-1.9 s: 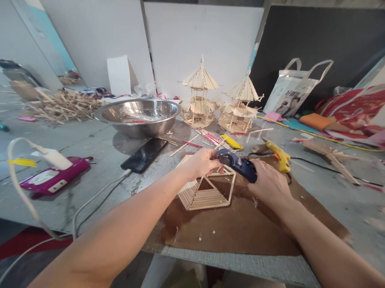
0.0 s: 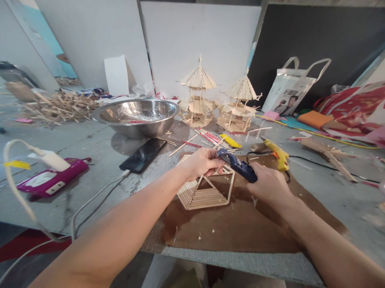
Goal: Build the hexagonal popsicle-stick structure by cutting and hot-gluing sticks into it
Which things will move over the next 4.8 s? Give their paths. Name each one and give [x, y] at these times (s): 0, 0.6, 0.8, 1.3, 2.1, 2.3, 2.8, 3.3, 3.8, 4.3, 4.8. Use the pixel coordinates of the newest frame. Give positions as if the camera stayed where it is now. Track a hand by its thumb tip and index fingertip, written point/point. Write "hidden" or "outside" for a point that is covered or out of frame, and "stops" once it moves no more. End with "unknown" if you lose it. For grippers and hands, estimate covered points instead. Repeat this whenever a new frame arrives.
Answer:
short wooden stick: [217, 154] [217, 155] [217, 155] [220, 157] [210, 185] [209, 186] stops
left hand: [227, 164]/[229, 164] [226, 164]/[224, 167] [226, 163]/[225, 166] [227, 162]/[222, 164] [209, 187]/[213, 188] [207, 187]/[212, 190] [209, 189]/[211, 190] [209, 189]/[209, 191] [210, 188]/[210, 191] [210, 189]/[211, 191] [211, 189]/[212, 188]
right hand: [248, 178]/[249, 173] [247, 177]/[247, 168] [250, 179]/[248, 171] [243, 178]/[245, 180] [236, 180]/[248, 173] [237, 181]/[247, 173] stops

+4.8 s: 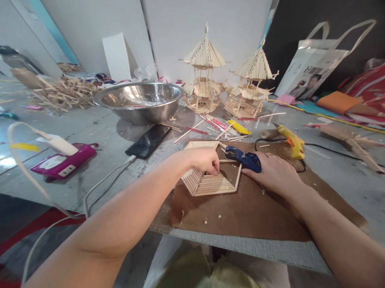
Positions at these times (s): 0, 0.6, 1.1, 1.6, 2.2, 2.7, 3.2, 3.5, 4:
blue-handled cutters: [250, 162] [249, 161] [250, 162] [250, 162] [249, 162] [252, 171] stops
yellow hot glue gun: [293, 142] [293, 142] [293, 142] [293, 142] [293, 142] [291, 134] [294, 135] [322, 115] [287, 127]
short wooden stick: [213, 174] [213, 175] [213, 175] [213, 176] [216, 174] [221, 164] [223, 149] [222, 143] [223, 139]
left hand: [216, 175]/[218, 175] [214, 177]/[217, 176] [214, 176]/[216, 176] [214, 176]/[218, 177] [213, 174]/[219, 175] [217, 169]/[225, 165] [227, 156]/[223, 156] [229, 143]/[224, 147] [228, 139]/[224, 144]
right hand: [244, 170]/[255, 159] [244, 170]/[255, 160] [244, 170]/[255, 161] [244, 170]/[255, 161] [243, 171]/[255, 156] [289, 138]/[294, 139] [295, 146]/[295, 150] [302, 132]/[305, 135] [276, 146]/[278, 141]

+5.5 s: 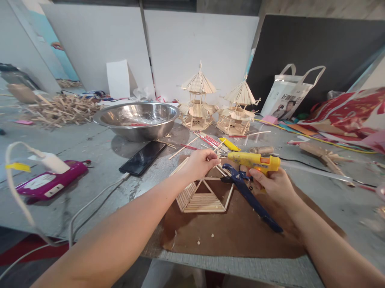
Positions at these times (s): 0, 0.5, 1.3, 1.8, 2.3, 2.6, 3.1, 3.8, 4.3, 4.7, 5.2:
yellow hot glue gun: [257, 162] [257, 162] [261, 161] [252, 170] [252, 170] [251, 170] [252, 170] [254, 166] [236, 183] [232, 184] [233, 184]
short wooden stick: [218, 158] [218, 159] [217, 150] [213, 155] [213, 155] [212, 155] [212, 155] [211, 154] [212, 155] stops
left hand: [220, 161]/[216, 163] [220, 161]/[216, 163] [219, 156]/[214, 158] [216, 151]/[210, 154] [217, 151]/[210, 155] [217, 151]/[210, 154] [216, 151]/[211, 154] [214, 148]/[208, 152] [215, 154]/[213, 155] stops
right hand: [250, 171]/[251, 175] [251, 171]/[251, 175] [251, 169]/[253, 176] [245, 182]/[242, 171] [245, 181]/[242, 171] [245, 181]/[242, 172] [245, 181]/[241, 173] [247, 176]/[244, 170] [237, 191]/[235, 192] [233, 192]/[231, 194] [233, 192]/[232, 195]

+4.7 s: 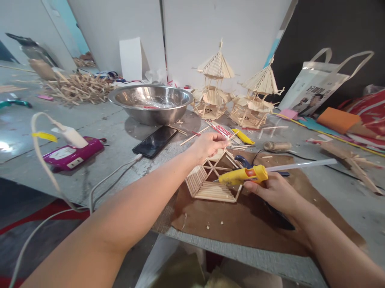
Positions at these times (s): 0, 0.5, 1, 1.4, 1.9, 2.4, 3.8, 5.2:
yellow hot glue gun: [245, 175] [246, 175] [256, 172] [276, 162] [276, 159] [277, 159] [276, 160] [274, 161]
short wooden stick: [227, 145] [228, 145] [228, 145] [228, 154] [218, 170] [214, 177] stops
left hand: [231, 143]/[227, 144] [231, 144]/[228, 144] [229, 145]/[228, 146] [229, 157]/[226, 156] [221, 175]/[219, 174] [218, 179]/[217, 178] [216, 182]/[218, 182] [216, 182]/[218, 181]
right hand: [245, 183]/[242, 185] [245, 183]/[243, 186] [254, 179]/[257, 187] [273, 166]/[277, 182] [273, 164]/[275, 178] [272, 165]/[273, 176] [270, 166]/[275, 179] [268, 167]/[274, 179]

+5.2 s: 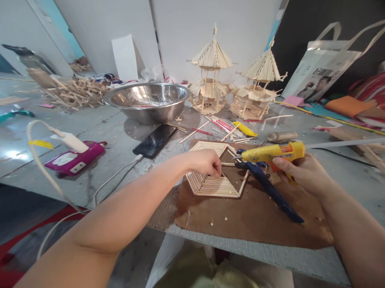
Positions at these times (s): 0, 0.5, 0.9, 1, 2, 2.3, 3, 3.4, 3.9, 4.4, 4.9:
yellow hot glue gun: [278, 153] [277, 153] [276, 153] [277, 153] [277, 153] [280, 151] [320, 142] [308, 145] [298, 144] [299, 149] [299, 149]
left hand: [218, 178]/[220, 177] [218, 178]/[220, 177] [217, 177]/[220, 177] [217, 177]/[220, 177] [218, 178]/[220, 177] [219, 175]/[220, 175] [213, 147]/[207, 151] [211, 147]/[208, 151] [211, 147]/[208, 151] [213, 146]/[211, 149] [218, 147]/[216, 149]
right hand: [272, 159]/[278, 172] [271, 160]/[277, 173] [271, 160]/[277, 173] [271, 160]/[278, 172] [271, 160]/[280, 174] [274, 157]/[273, 165] [309, 138]/[312, 140] [297, 144]/[297, 146] [297, 145]/[301, 153] [273, 149]/[269, 152] [267, 138]/[266, 139]

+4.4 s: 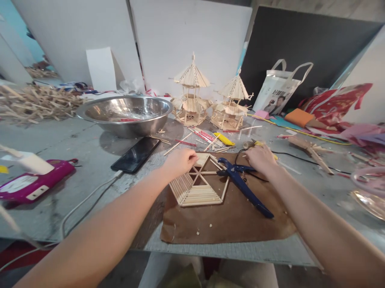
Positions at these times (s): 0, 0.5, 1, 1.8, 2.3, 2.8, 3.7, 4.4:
short wooden stick: hidden [198, 156] [219, 172] [201, 184] stops
left hand: [197, 158]/[195, 162] [202, 159]/[200, 161] [216, 175]/[215, 176] [201, 185]/[200, 187] stops
right hand: [249, 157]/[246, 160] [242, 149]/[242, 149] [222, 174]/[222, 171] [228, 173]/[226, 172] stops

